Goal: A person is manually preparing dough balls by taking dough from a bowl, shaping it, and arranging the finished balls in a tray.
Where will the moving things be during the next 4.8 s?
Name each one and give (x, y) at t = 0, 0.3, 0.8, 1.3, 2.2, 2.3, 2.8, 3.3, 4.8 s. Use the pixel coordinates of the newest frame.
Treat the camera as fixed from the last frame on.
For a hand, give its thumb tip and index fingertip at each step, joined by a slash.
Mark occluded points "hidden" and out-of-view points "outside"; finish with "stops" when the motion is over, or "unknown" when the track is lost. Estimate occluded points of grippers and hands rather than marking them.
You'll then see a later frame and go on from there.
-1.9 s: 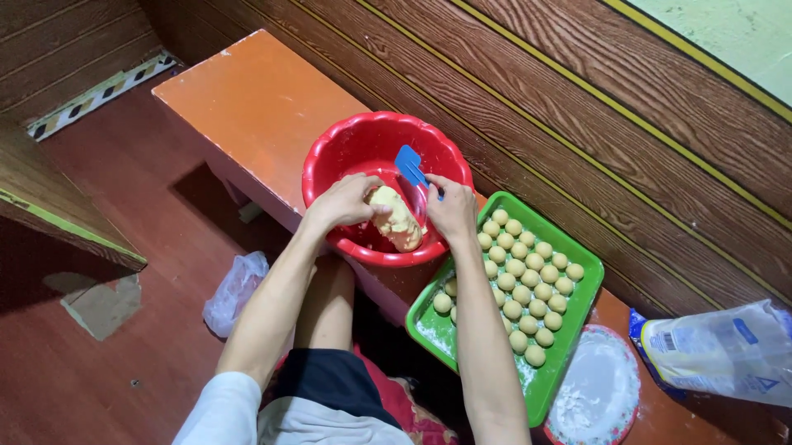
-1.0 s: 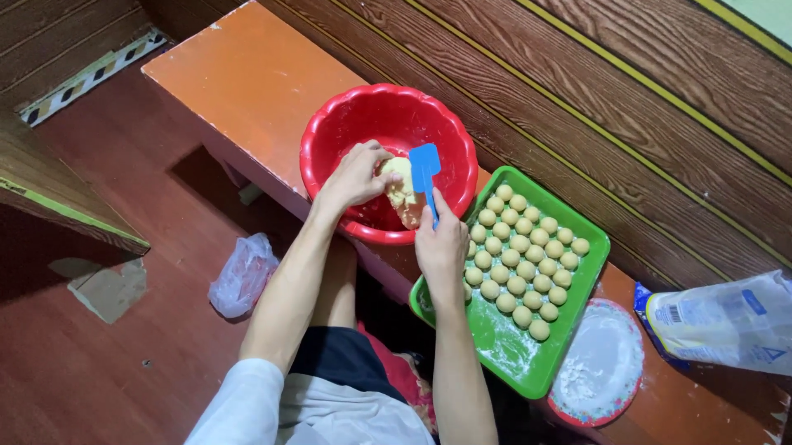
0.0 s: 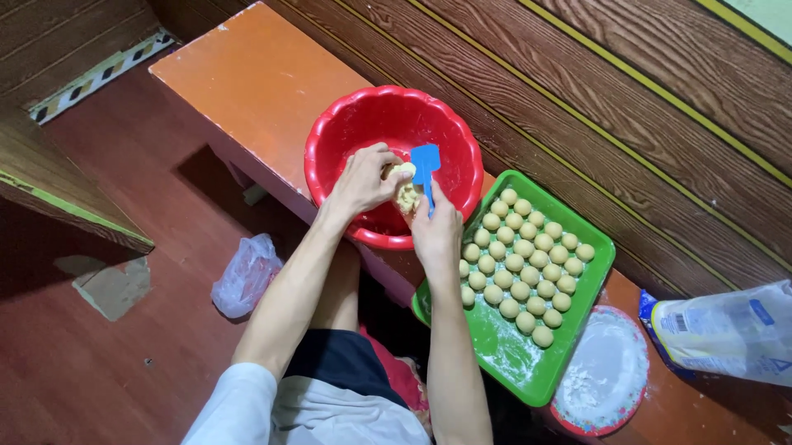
blue spatula: (427, 182) (423, 191) (422, 181) (416, 183) (409, 197) (407, 203) (408, 180) stops
large yellow dough lump: (406, 194) (404, 194) (403, 194) (401, 191) (405, 192) (409, 200) (408, 194) (405, 191) (385, 221)
small yellow dough piece: hidden hidden hidden hidden (395, 168) (395, 169) (400, 167) (398, 164) (372, 154)
left hand: (406, 176)/(401, 170) (403, 174)/(399, 170) (403, 172)/(398, 169) (400, 168)/(395, 170) (390, 160)/(391, 166) (395, 165)/(392, 169) (399, 163)/(397, 169) (397, 161)/(397, 165) (363, 113)/(379, 147)
right hand: (424, 197)/(430, 180) (421, 216)/(426, 196) (419, 197)/(425, 180) (411, 193)/(419, 179) (404, 210)/(405, 193) (401, 225)/(408, 206) (401, 203)/(408, 184) (402, 195)/(406, 180) (423, 196)/(420, 184)

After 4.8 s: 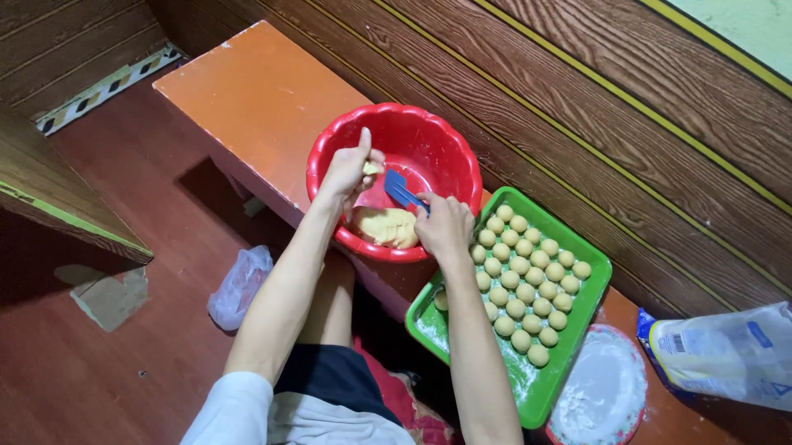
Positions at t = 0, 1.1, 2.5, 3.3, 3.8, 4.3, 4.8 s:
blue spatula: (407, 195) (401, 202) (405, 216) stops
small yellow dough piece: (371, 167) (376, 159) (391, 175) (465, 215) (526, 358) (509, 368) (510, 366)
left hand: (363, 128)/(378, 161) (390, 163)/(384, 147) (400, 179)/(399, 181) (436, 202)/(458, 207) (525, 399)/(550, 351) (506, 371)/(532, 359) (507, 347)/(522, 375)
right hand: (420, 209)/(418, 197) (420, 212)/(416, 201) (406, 207)/(421, 169) (449, 225)/(468, 194) (524, 355)/(521, 363) (531, 369)/(509, 346) (503, 367)/(507, 340)

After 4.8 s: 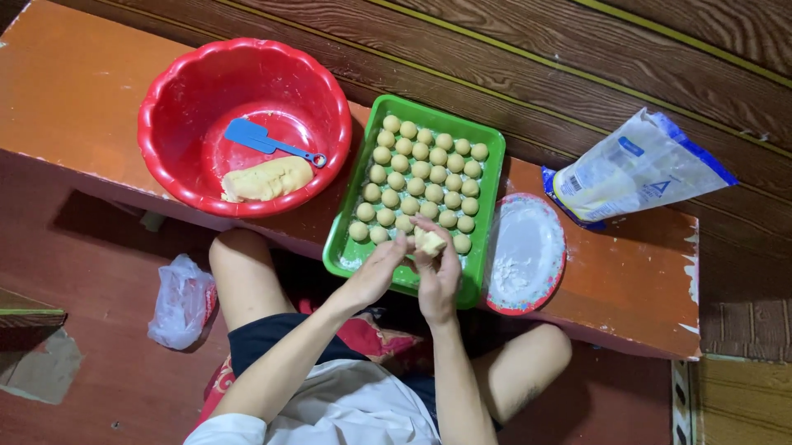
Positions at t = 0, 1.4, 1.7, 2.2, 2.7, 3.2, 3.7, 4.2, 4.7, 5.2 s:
small yellow dough piece: (428, 242) (422, 249) (398, 232) (423, 253) (407, 238) (421, 254) (410, 241) (422, 250) (425, 252) (414, 250)
left hand: (417, 228)/(443, 246) (432, 263)/(433, 231) (408, 234)/(418, 226) (409, 244)/(429, 253) (404, 233)/(418, 244) (412, 235)/(435, 251) (416, 233)/(434, 224) (392, 220)/(440, 237) (418, 246)/(436, 252) (404, 233)/(425, 248)
right hand: (420, 246)/(421, 222) (434, 249)/(440, 218) (425, 256)/(431, 228) (405, 257)/(410, 233) (400, 241)/(400, 207) (413, 256)/(412, 235) (408, 271)/(431, 224) (406, 263)/(419, 226) (434, 250)/(441, 213) (405, 267)/(414, 225)

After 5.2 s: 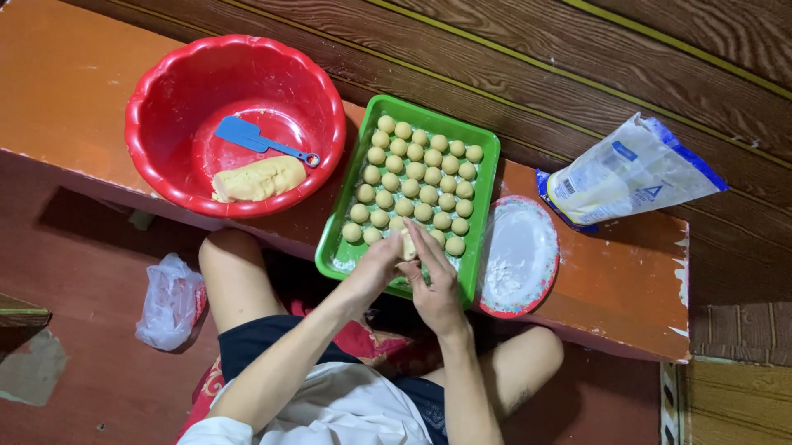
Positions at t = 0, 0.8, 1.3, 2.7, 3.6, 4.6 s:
small yellow dough piece: (407, 245) (448, 246) (447, 262) hidden hidden (420, 234)
left hand: (396, 228)/(418, 242) (400, 231)/(413, 246) (398, 223)/(415, 240) (429, 215)/(450, 163) (438, 214)/(448, 196) (435, 212)/(435, 206)
right hand: (398, 262)/(407, 220) (458, 233)/(448, 248) (468, 232)/(442, 257) (435, 212)/(462, 176) (451, 204)/(487, 164) (422, 238)/(418, 220)

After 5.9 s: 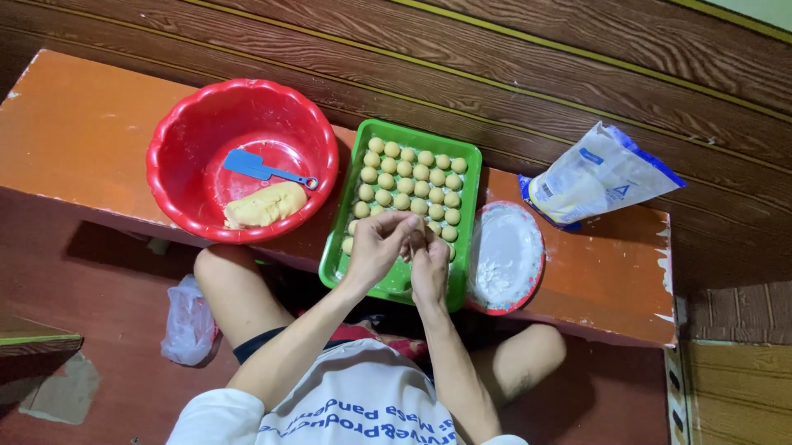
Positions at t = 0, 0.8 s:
left hand: (417, 222)/(421, 218) (409, 218)/(405, 205)

